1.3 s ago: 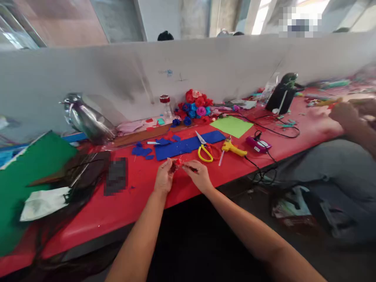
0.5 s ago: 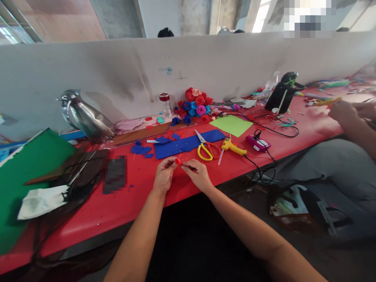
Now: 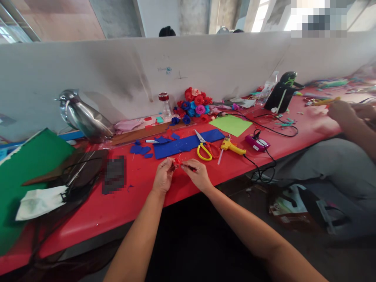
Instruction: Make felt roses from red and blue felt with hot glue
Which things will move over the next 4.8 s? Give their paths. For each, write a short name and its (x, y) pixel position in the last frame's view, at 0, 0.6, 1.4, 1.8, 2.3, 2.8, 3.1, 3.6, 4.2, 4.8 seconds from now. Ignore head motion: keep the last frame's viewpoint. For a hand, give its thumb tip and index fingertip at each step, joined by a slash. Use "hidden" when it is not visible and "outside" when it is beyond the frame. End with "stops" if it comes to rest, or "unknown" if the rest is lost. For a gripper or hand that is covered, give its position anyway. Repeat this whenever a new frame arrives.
left hand: (171, 158)/(173, 162) (174, 159)/(173, 163) (178, 160)/(174, 163) (178, 161)/(175, 164) (179, 161)/(176, 165) (179, 161)/(177, 163) (181, 162)/(179, 166) (183, 161)/(183, 166) (184, 162)/(183, 169) (181, 161)/(180, 163)
right hand: (182, 166)/(178, 166) (182, 166)/(178, 166) (177, 167)/(174, 167) (177, 167)/(175, 168) (177, 168)/(175, 170) (178, 167)/(176, 170) (181, 160)/(181, 160) stops

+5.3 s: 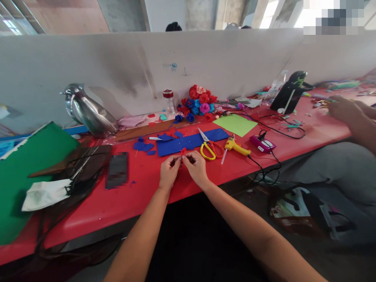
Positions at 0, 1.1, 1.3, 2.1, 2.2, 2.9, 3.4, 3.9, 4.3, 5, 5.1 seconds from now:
small red felt rose: (183, 153) (185, 154) (184, 153) (183, 158) stops

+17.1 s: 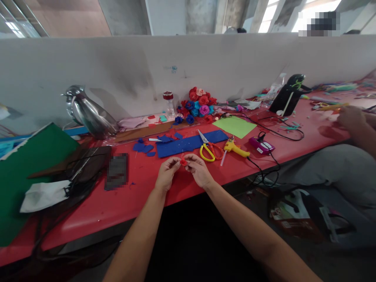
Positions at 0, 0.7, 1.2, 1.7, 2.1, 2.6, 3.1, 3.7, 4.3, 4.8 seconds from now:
small red felt rose: (183, 161) (184, 163) (185, 164) (186, 164) (184, 161) (179, 157) (175, 156) (171, 151) (168, 153) (169, 150)
left hand: (183, 162)/(181, 162) (183, 163)/(182, 163) (184, 163)/(182, 163) (185, 164)/(182, 164) (183, 162)/(181, 161) (177, 158)/(176, 157) (175, 157)/(173, 157) (173, 157)/(171, 157) (171, 157)/(167, 158) (173, 156)/(170, 158)
right hand: (186, 162)/(186, 159) (187, 162)/(189, 162) (188, 159)/(189, 162) (191, 157)/(188, 160) (192, 156)/(189, 155) (186, 160)/(186, 161) (188, 162)/(188, 162) (233, 151)/(231, 144) (233, 151)/(234, 148) (235, 148)/(234, 146)

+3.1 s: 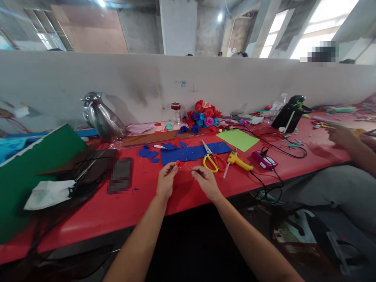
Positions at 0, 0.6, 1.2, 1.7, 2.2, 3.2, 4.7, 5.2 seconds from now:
small red felt rose: (179, 164) (176, 159) (173, 161) (174, 158) (175, 158) (177, 159) (177, 158) (144, 146)
yellow hot glue gun: (237, 160) (235, 159) (234, 158) (235, 156) (205, 166) (194, 167) (228, 158) (231, 162)
left hand: (180, 165)/(178, 165) (178, 164)/(175, 165) (176, 165)/(172, 165) (177, 164)/(175, 165) (177, 163)/(175, 168) (178, 164)/(176, 168) (178, 164)/(176, 168) (147, 150)/(145, 154)
right hand: (192, 171)/(192, 171) (237, 163)/(235, 156) (236, 163)/(237, 160) (238, 161)/(237, 158) (200, 172)/(200, 171) (190, 172)/(190, 171) (231, 163)/(231, 158) (189, 156)/(187, 158)

